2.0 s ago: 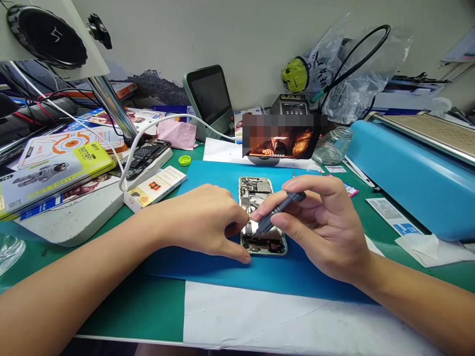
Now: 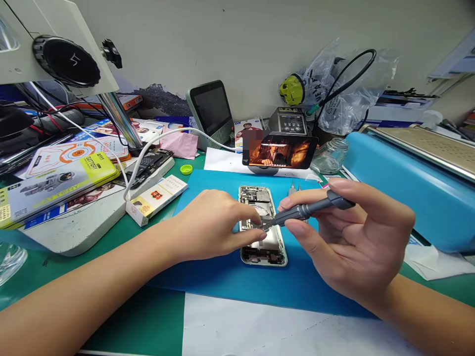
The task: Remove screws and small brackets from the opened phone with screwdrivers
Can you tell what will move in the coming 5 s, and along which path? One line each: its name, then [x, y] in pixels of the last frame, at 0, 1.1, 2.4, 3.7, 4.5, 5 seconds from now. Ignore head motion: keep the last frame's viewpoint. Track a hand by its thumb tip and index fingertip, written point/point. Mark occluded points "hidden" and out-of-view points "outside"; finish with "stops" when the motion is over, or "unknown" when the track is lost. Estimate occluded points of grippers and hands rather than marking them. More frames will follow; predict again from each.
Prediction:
dark grey precision screwdriver: [308, 210] [301, 240] [302, 232] [304, 227] [308, 231] [311, 230]
left hand: [261, 232]/[257, 229] [256, 232]/[242, 243] [257, 235]/[244, 242] [257, 235]/[245, 242] [259, 234]/[244, 244] [257, 233]/[248, 243]
right hand: [285, 220]/[332, 182] [282, 242]/[287, 236] [285, 232]/[311, 196] [281, 232]/[309, 197] [288, 234]/[308, 208] [291, 231]/[322, 202]

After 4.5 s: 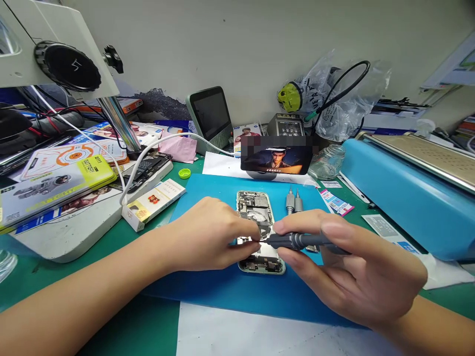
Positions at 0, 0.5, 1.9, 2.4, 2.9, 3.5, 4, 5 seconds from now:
dark grey precision screwdriver: [304, 240] [306, 240] [305, 229] [306, 227] [288, 229] [271, 230] [257, 235] [244, 229]
left hand: [256, 241]/[241, 251] [254, 240]/[245, 250] [254, 240]/[248, 246] [254, 240]/[252, 244] [235, 246]/[228, 247] [231, 252]/[215, 249] [231, 254]/[214, 250] [234, 255]/[214, 248]
right hand: [285, 243]/[303, 220] [287, 239]/[317, 214] [284, 235]/[316, 195] [284, 234]/[317, 197] unknown

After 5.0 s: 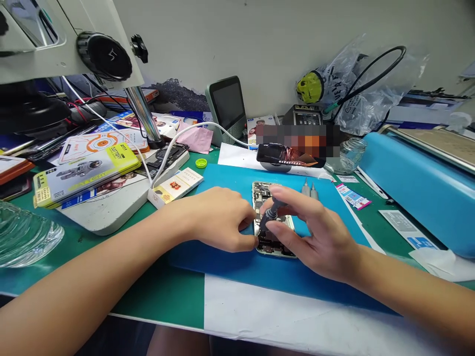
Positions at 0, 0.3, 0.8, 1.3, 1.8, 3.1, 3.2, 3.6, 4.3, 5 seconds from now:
left hand: [254, 240]/[235, 233] [259, 241]/[235, 235] [259, 239]/[240, 234] [261, 239]/[239, 232] [265, 255]/[242, 234] [263, 254]/[246, 234] [263, 254]/[246, 235] [264, 257]/[239, 238] stops
right hand: [271, 226]/[270, 192] [271, 231]/[271, 199] [281, 223]/[277, 195] [278, 219]/[271, 196] [277, 226]/[271, 203] [280, 224]/[269, 208] [278, 225]/[269, 209] [274, 227]/[271, 203] stops

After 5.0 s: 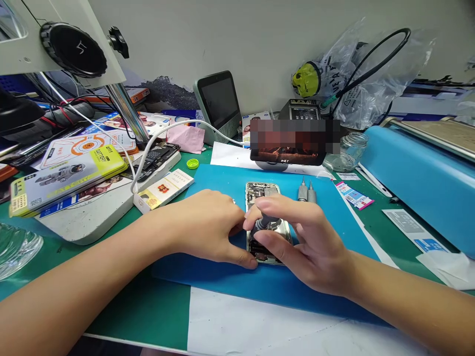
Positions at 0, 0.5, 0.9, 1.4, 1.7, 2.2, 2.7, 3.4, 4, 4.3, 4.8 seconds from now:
dark grey precision screwdriver: [262, 222] [262, 221] [259, 225] [263, 222] [261, 222] [265, 222] [263, 219] [264, 221] [260, 223] [268, 219] [295, 221]
left hand: [255, 261]/[232, 240] [256, 262]/[229, 238] [254, 258]/[238, 240] [256, 261]/[225, 238] [255, 261]/[222, 239] [255, 260]/[228, 240] [256, 262]/[226, 239] [255, 261]/[222, 239] [255, 257]/[227, 240] [257, 260]/[227, 240] [256, 248]/[232, 241]
right hand: [261, 236]/[254, 210] [266, 235]/[257, 204] [262, 237]/[249, 217] [264, 236]/[259, 203] [262, 236]/[255, 206] [263, 236]/[257, 209] [261, 236]/[259, 202] [259, 237]/[258, 203] [258, 243]/[255, 205] [260, 238]/[266, 195] [276, 230]/[304, 174]

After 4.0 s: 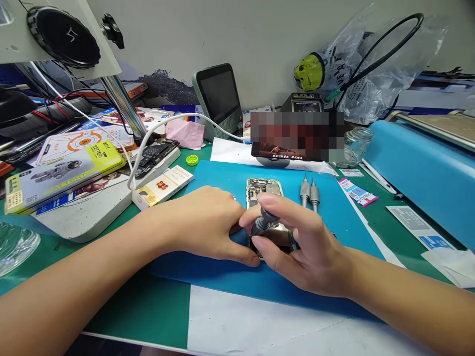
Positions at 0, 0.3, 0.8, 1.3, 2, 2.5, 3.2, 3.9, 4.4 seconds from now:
dark grey precision screwdriver: [263, 221] [271, 216] [300, 218] [331, 208] [338, 176] [339, 192] [340, 210] [345, 193] [345, 193]
left hand: [257, 254]/[228, 238] [258, 258]/[228, 238] [258, 246]/[233, 238] [261, 241]/[231, 238] [262, 225]/[240, 233] [269, 237]/[245, 242] [272, 240]/[260, 244] stops
right hand: [260, 241]/[258, 202] [263, 235]/[271, 190] [279, 228]/[313, 167] [304, 222]/[304, 203] [342, 181]/[337, 193] [324, 182]/[349, 201] [322, 182]/[340, 199] [327, 244]/[333, 238] [330, 244]/[329, 244]

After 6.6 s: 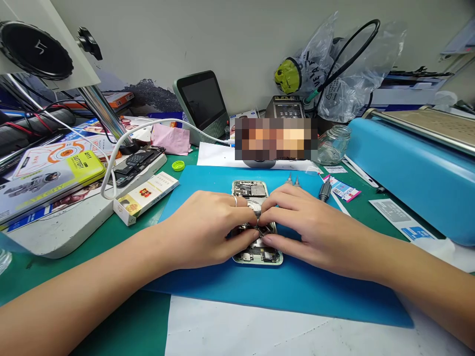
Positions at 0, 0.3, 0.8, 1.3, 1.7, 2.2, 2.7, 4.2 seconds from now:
small black phone module: [258, 228] [257, 231] [258, 232] [258, 231] [258, 233] [258, 240] [263, 243] [263, 245]
left hand: [255, 229]/[256, 229] [254, 235]/[258, 232] [253, 228]/[253, 229] [252, 231]/[252, 232] [249, 229]/[252, 232] [247, 234]/[251, 240] [257, 244]/[256, 247] [257, 245]/[259, 250]
right hand: [262, 237]/[260, 232] [259, 236]/[261, 233] [261, 236]/[263, 235] [262, 239]/[261, 235] [263, 240]/[263, 238] [266, 249]/[265, 245] [266, 249]/[266, 248] [269, 251]/[270, 254]

